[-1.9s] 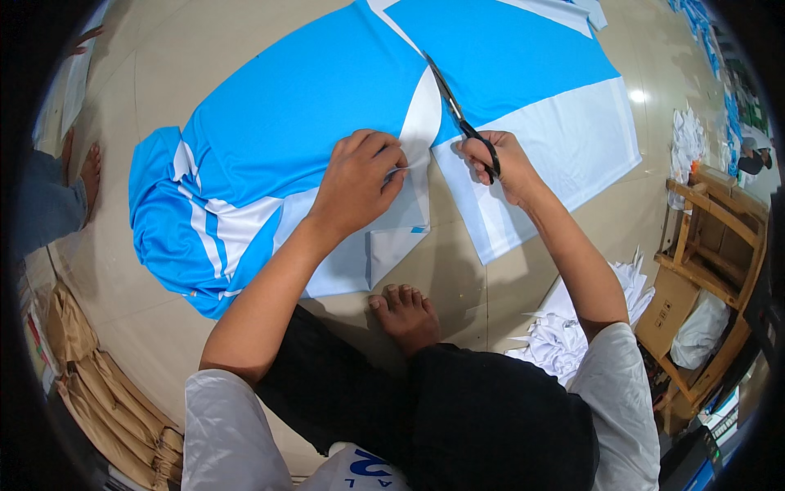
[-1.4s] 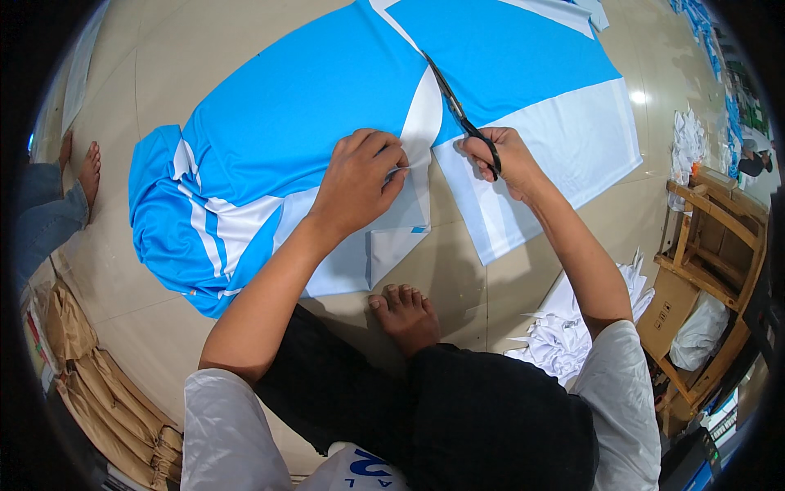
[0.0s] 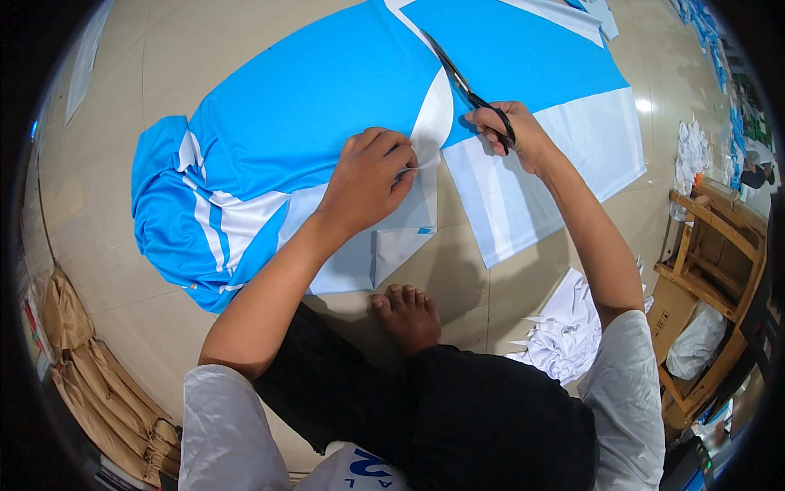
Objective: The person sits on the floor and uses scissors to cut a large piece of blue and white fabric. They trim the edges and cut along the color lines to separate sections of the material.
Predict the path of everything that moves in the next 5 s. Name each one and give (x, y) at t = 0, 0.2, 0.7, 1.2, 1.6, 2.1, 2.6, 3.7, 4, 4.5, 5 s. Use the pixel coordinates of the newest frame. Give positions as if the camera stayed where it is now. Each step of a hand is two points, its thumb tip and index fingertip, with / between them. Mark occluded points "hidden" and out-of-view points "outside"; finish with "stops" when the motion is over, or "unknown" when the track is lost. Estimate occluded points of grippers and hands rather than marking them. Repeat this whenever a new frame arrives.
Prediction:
black scissors: (467, 91) (467, 86) (467, 84) (460, 69) (458, 69) (453, 58) (450, 56) (432, 36) (473, 58) (588, 248) (583, 252)
crumpled blue and white fabric: (270, 166) (269, 165) (269, 166) (268, 165) (268, 164) (267, 164) hidden (267, 163) (252, 152) (173, 256) (167, 273)
right hand: (465, 117)/(485, 127) (463, 109)/(483, 120) (465, 111)/(485, 119) (459, 94)/(479, 104) (461, 94)/(478, 104) (454, 80)/(473, 92) (452, 77)/(471, 89) (428, 57)/(444, 70) (458, 82)/(477, 105) (570, 251)/(571, 271) (561, 265)/(573, 274)

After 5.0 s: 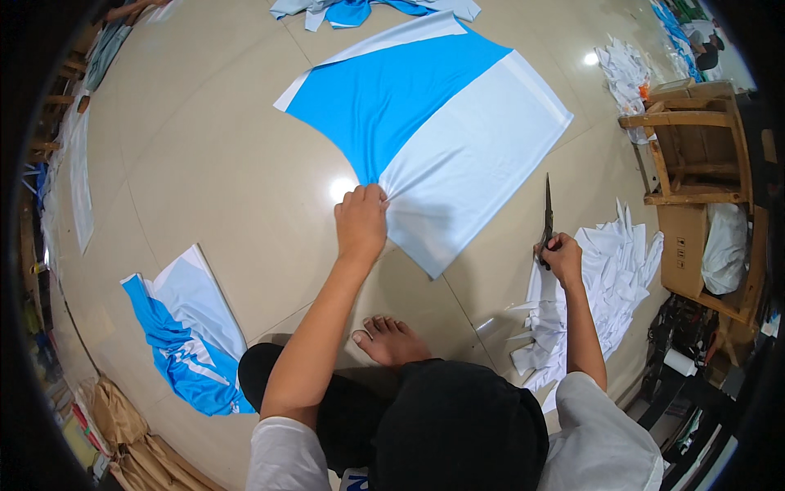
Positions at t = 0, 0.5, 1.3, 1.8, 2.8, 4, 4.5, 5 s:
blue and white shirt panel: (423, 129) (300, 195) (292, 211) (279, 228) (323, 273) (329, 282) (328, 282) (321, 270)
left hand: (381, 208)/(376, 194) (246, 238)/(226, 222) (349, 227)/(360, 200) (271, 389)/(266, 371) (216, 370)/(223, 370) (214, 370)/(198, 361) (261, 401)/(257, 400) (124, 356)/(127, 354)
right hand: (537, 247)/(552, 251) (500, 219)/(504, 214) (386, 257)/(391, 249) (358, 125)/(360, 118) (444, 232)/(460, 214) (476, 215)/(490, 200) (479, 284)/(469, 275) (526, 93)/(520, 83)

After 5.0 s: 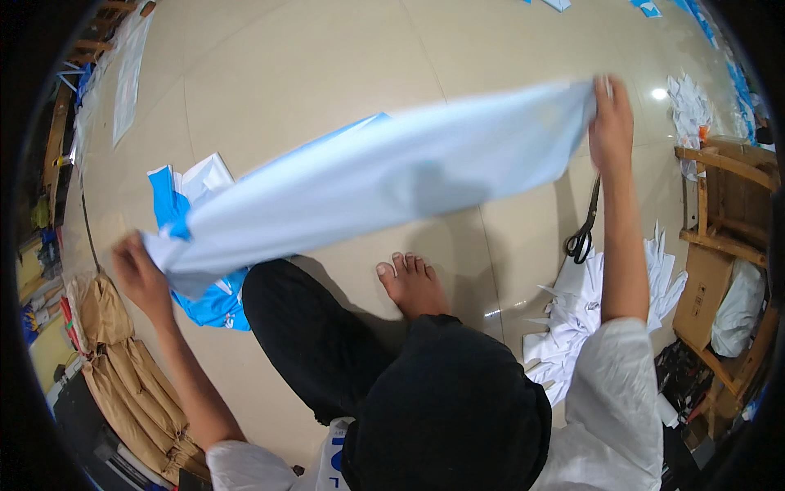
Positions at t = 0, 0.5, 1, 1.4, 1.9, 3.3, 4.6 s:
blue and white shirt panel: (380, 172) (177, 78) (336, 106) (345, 123) (353, 165) (378, 150) (383, 150)
left hand: (128, 239)/(132, 239) (38, 310)/(42, 302) (101, 282)/(108, 273) (159, 267)/(165, 263) (144, 302)/(150, 300) (165, 140)/(167, 142) (377, 75)/(372, 73)

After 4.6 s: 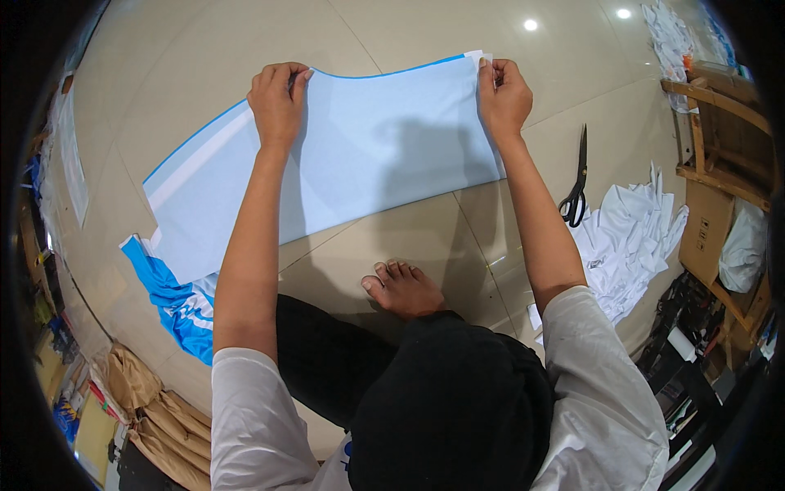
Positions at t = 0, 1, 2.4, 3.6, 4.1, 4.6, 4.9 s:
blue and white shirt panel: (337, 153) (337, 152) (337, 151) (284, 164) (272, 164) (256, 201) (267, 206)
left hand: (308, 72)/(301, 71) (308, 70)/(306, 69) (305, 73)/(298, 64) (255, 134)/(236, 117) (262, 235)/(262, 216) (298, 180)/(284, 165) (316, 128)/(303, 116)
right hand: (482, 62)/(488, 68) (482, 62)/(488, 68) (474, 47)/(481, 54) (423, 110)/(440, 100) (409, 132)/(422, 123) (378, 113)/(377, 94) (354, 91)/(354, 84)

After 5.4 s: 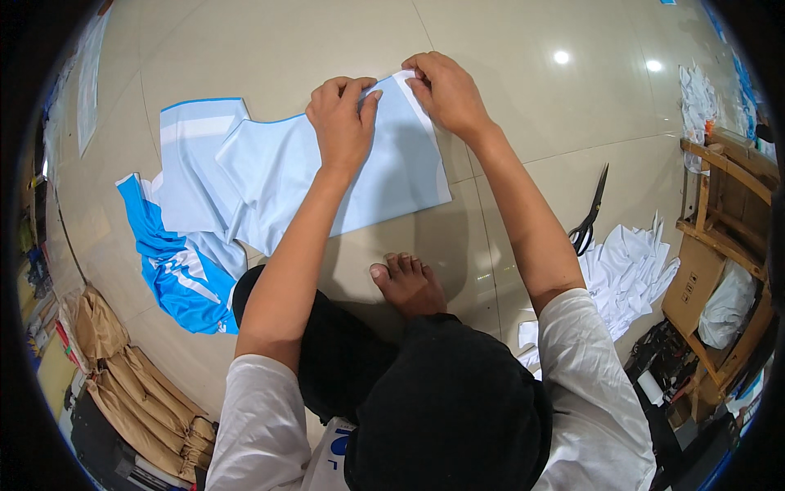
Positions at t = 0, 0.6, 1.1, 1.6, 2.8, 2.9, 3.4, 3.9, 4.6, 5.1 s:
left hand: (377, 95)/(373, 85) (384, 93)/(379, 80) (386, 89)/(381, 82) (388, 87)/(384, 78) (369, 95)/(362, 94) (369, 93)/(361, 93) (367, 89)/(358, 91) (364, 86)/(355, 87) (398, 114)/(397, 86) (398, 114)/(396, 85)
right hand: (412, 81)/(412, 76) (417, 83)/(416, 80) (419, 84)/(418, 81) (418, 84)/(417, 80) (404, 77)/(407, 68) (404, 77)/(408, 66) (403, 78)/(408, 62) (403, 77)/(409, 62) (400, 81)/(412, 64) (421, 129)/(431, 114)

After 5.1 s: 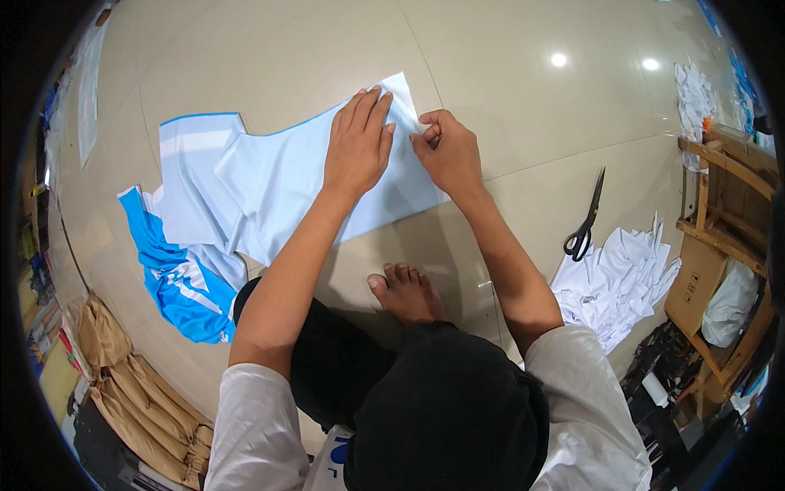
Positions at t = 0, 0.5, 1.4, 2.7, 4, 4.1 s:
blue and white shirt panel: (292, 176) (291, 176) (293, 177) (291, 177) (312, 179) (312, 179)
left hand: (391, 125)/(388, 96) (392, 125)/(393, 95) (403, 139)/(403, 98) (386, 97)/(375, 85) (246, 141)/(236, 132) (247, 140)/(237, 132)
right hand: (415, 139)/(425, 123) (429, 167)/(440, 164) (437, 173)/(444, 183) (431, 175)/(444, 174) (415, 94)/(416, 87) (417, 94)/(418, 87)

